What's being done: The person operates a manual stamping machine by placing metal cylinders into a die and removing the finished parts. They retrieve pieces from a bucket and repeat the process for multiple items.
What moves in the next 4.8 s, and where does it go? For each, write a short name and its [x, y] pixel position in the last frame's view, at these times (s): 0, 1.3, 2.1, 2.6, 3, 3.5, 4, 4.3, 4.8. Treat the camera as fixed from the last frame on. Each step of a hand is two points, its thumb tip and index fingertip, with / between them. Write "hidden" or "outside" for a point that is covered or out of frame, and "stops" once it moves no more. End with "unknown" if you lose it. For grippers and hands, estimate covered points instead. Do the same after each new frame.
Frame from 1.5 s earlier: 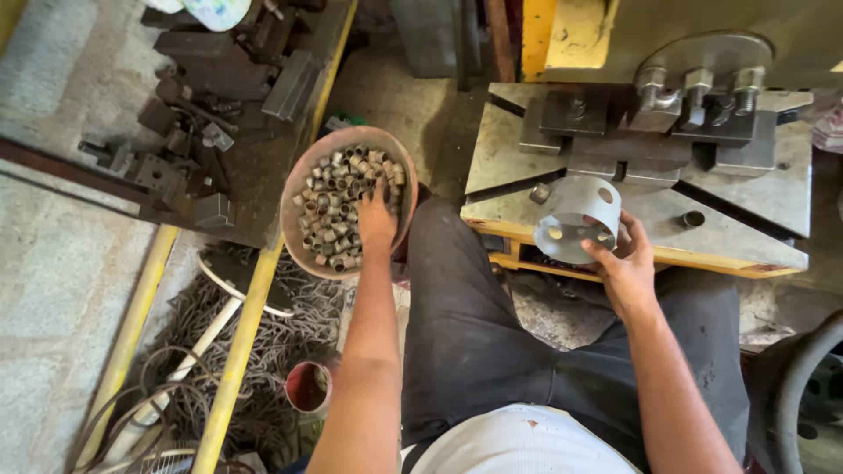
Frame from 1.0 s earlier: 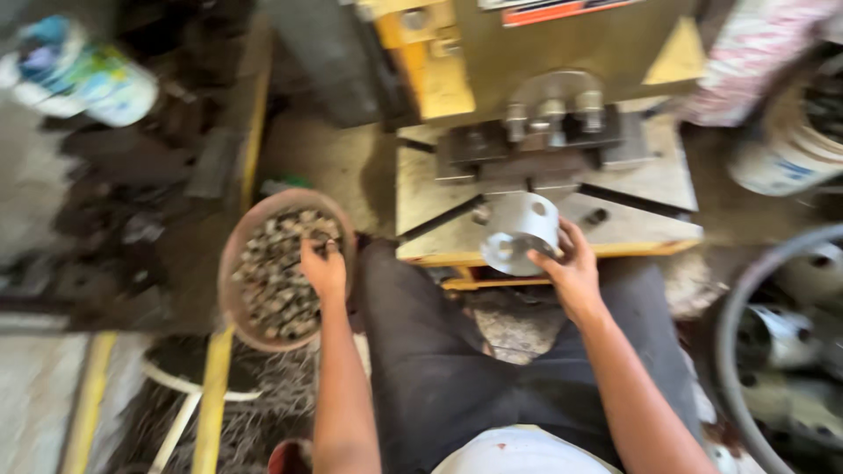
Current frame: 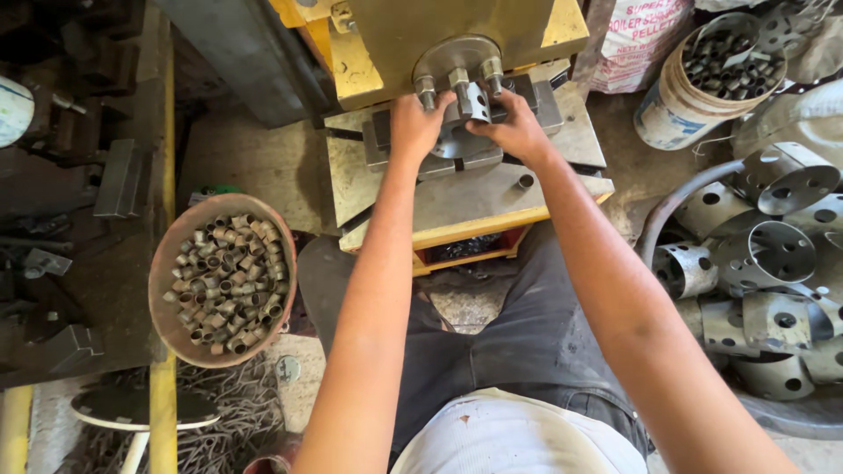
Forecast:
perforated steel cylinder: [462, 121] [461, 116] [460, 117] [458, 116] [469, 118] [447, 204] [419, 215] [454, 136] [481, 123]
small metal bushing: hidden hidden hidden [416, 116] [413, 148] [409, 187] [381, 204] hidden hidden
small metal bushing: hidden hidden hidden hidden hidden hidden hidden [318, 208] [433, 105]
left hand: [454, 92]/[431, 109] [457, 91]/[439, 85] [430, 127]/[395, 86] [432, 140]/[395, 90] [449, 135]/[419, 87] [331, 224]/[317, 208] [262, 306]/[254, 299] [312, 216]/[301, 206] [461, 106]/[440, 95]
right hand: [470, 129]/[475, 101] [470, 114]/[475, 86] [470, 113]/[475, 87] [480, 111]/[480, 97] [485, 116]/[499, 74] [459, 221]/[464, 183] [435, 236]/[446, 191] [470, 159]/[489, 105] [493, 124]/[505, 100]

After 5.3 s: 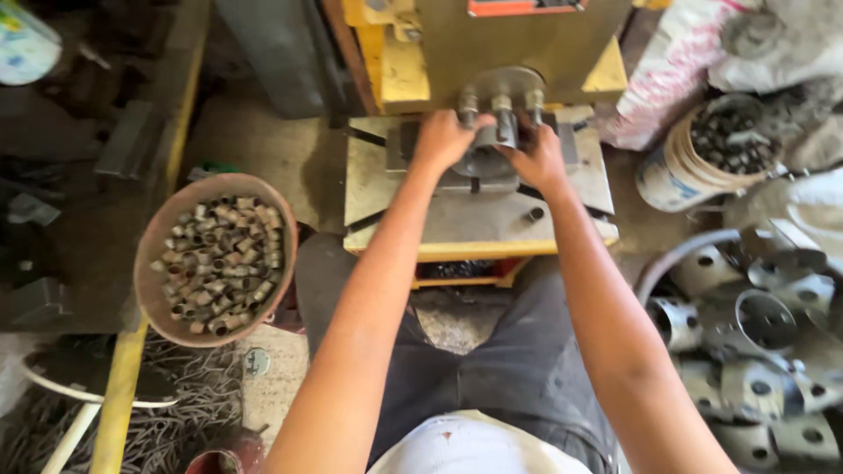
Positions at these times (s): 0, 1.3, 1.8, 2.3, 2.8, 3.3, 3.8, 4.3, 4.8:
perforated steel cylinder: [485, 145] [489, 141] [490, 143] [490, 143] [489, 146] [460, 209] [457, 224] [475, 187] [499, 142]
small metal bushing: hidden hidden hidden hidden hidden [431, 184] [426, 200] [443, 164] hidden
small metal bushing: hidden hidden hidden hidden hidden hidden hidden [307, 210] [457, 127]
left hand: [494, 119]/[470, 119] [467, 141]/[453, 104] [470, 155]/[456, 110] [469, 157]/[449, 111] [471, 154]/[459, 113] [437, 233]/[407, 183] [262, 293]/[250, 279] [307, 213]/[294, 209] [483, 124]/[469, 110]
right hand: [499, 148]/[511, 119] [501, 139]/[515, 121] [502, 140]/[514, 124] [513, 143]/[517, 130] [510, 147]/[515, 128] [465, 236]/[480, 195] [463, 247]/[479, 202] [484, 215]/[509, 170] [510, 150]/[518, 131]

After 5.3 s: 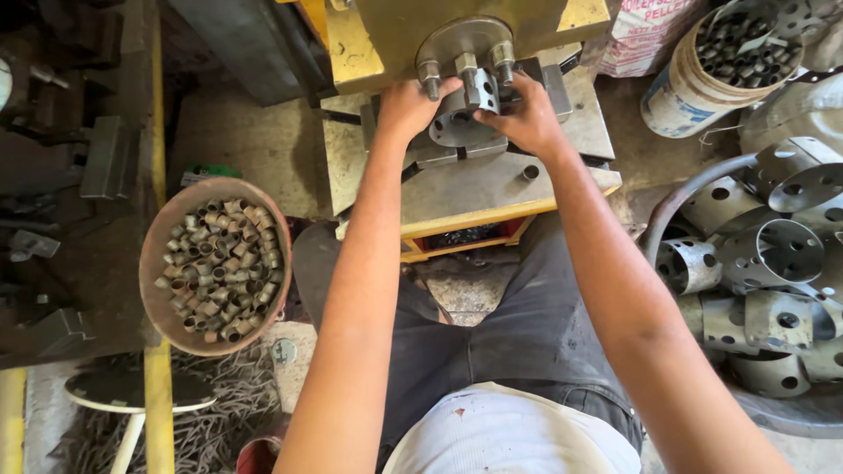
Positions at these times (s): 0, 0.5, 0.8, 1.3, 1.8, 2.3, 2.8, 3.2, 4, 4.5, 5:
perforated steel cylinder: [464, 111] [463, 111] [461, 107] [456, 109] [456, 108] [456, 109] [464, 109] [486, 198] outside outside outside
left hand: [459, 82]/[436, 84] [458, 86]/[434, 84] [459, 80]/[438, 70] [459, 83]/[440, 76] [411, 94]/[408, 84] [396, 119]/[400, 85] [450, 127]/[419, 79] [457, 198]/[441, 180] [570, 281]/[580, 252] [544, 291]/[555, 271] [565, 302]/[579, 285]
right hand: [478, 117]/[486, 87] [479, 109]/[484, 80] [475, 106]/[483, 71] [474, 107]/[485, 68] [477, 106]/[490, 66] [480, 109]/[485, 91] [481, 109]/[487, 78] [512, 206]/[504, 170] outside outside [713, 289]/[743, 271]

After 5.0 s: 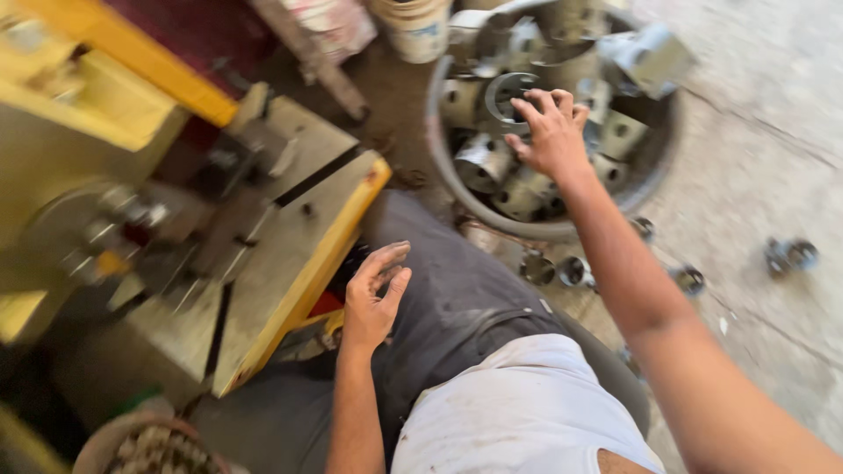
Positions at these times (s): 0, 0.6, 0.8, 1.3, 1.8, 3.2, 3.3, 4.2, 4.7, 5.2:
perforated steel cylinder: [511, 104] [382, 276] [329, 305] [280, 346] [252, 240] [186, 196] [183, 195] [182, 183] [186, 182] [191, 181]
small metal bushing: hidden hidden hidden hidden hidden [157, 268] [146, 254] hidden hidden hidden
left hand: [406, 273]/[405, 249] [409, 305]/[341, 238] [363, 285]/[317, 254] [208, 437]/[179, 439] outside [172, 264]/[145, 256] [163, 254]/[135, 245] [153, 161]/[150, 175] [162, 158]/[158, 175] [161, 154]/[170, 179]
right hand: [517, 143]/[521, 112] [437, 209]/[428, 205] [371, 254]/[348, 226] [330, 319]/[301, 280] [279, 254]/[280, 228] [218, 191]/[189, 118] [213, 190]/[184, 124] [202, 180]/[176, 138] [207, 173]/[178, 136] [199, 159]/[176, 130]

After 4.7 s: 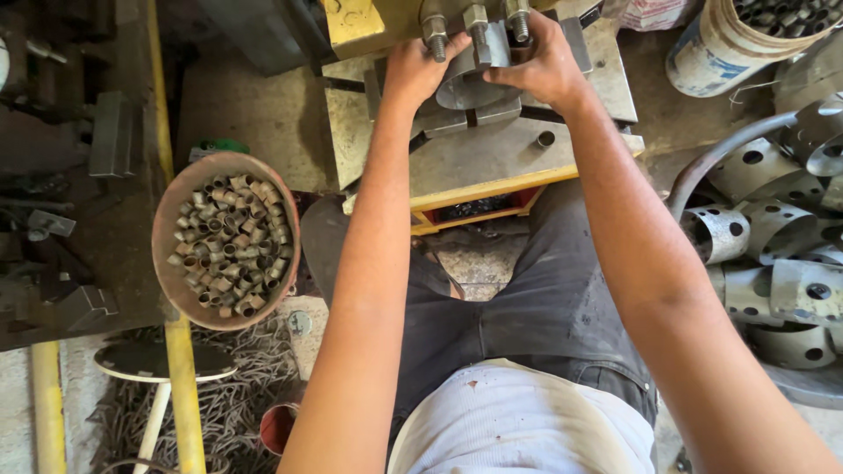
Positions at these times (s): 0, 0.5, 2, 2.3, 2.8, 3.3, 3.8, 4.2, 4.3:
perforated steel cylinder: [473, 68] [474, 70] [471, 66] [472, 65] [468, 71] [477, 65] [469, 155] stops
left hand: [467, 36]/[442, 45] [468, 32]/[442, 54] [397, 113]/[383, 69] [399, 187]/[391, 163] [404, 200]/[398, 178] [467, 119]/[404, 50] [452, 184]/[430, 147] [282, 256]/[268, 260] [288, 261]/[265, 252]
right hand: [486, 74]/[496, 30] [490, 59]/[499, 25] [492, 58]/[498, 29] [495, 59]/[502, 28] [497, 63]/[506, 49] [497, 60]/[508, 31] [485, 186]/[488, 124] [476, 184]/[495, 133] [482, 185]/[499, 133]

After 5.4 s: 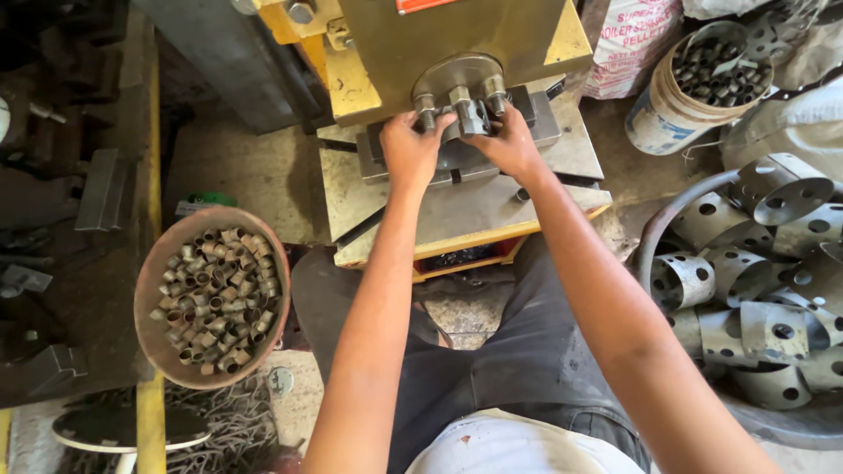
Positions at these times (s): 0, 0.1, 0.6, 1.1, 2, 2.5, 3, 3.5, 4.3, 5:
left hand: [451, 114]/[434, 114] [452, 113]/[433, 120] [446, 112]/[423, 117] [449, 106]/[428, 106] [443, 109]/[427, 106] [460, 105]/[434, 109] [459, 98]/[438, 100] [425, 160]/[388, 115] [424, 242]/[406, 228] [456, 141]/[428, 90]
right hand: [464, 137]/[473, 105] [467, 135]/[475, 107] [467, 136]/[474, 105] [470, 128]/[480, 93] [474, 121]/[484, 100] [475, 122]/[484, 96] [474, 123]/[485, 95] [477, 122]/[484, 98] [481, 118]/[485, 99] [486, 132]/[493, 102]

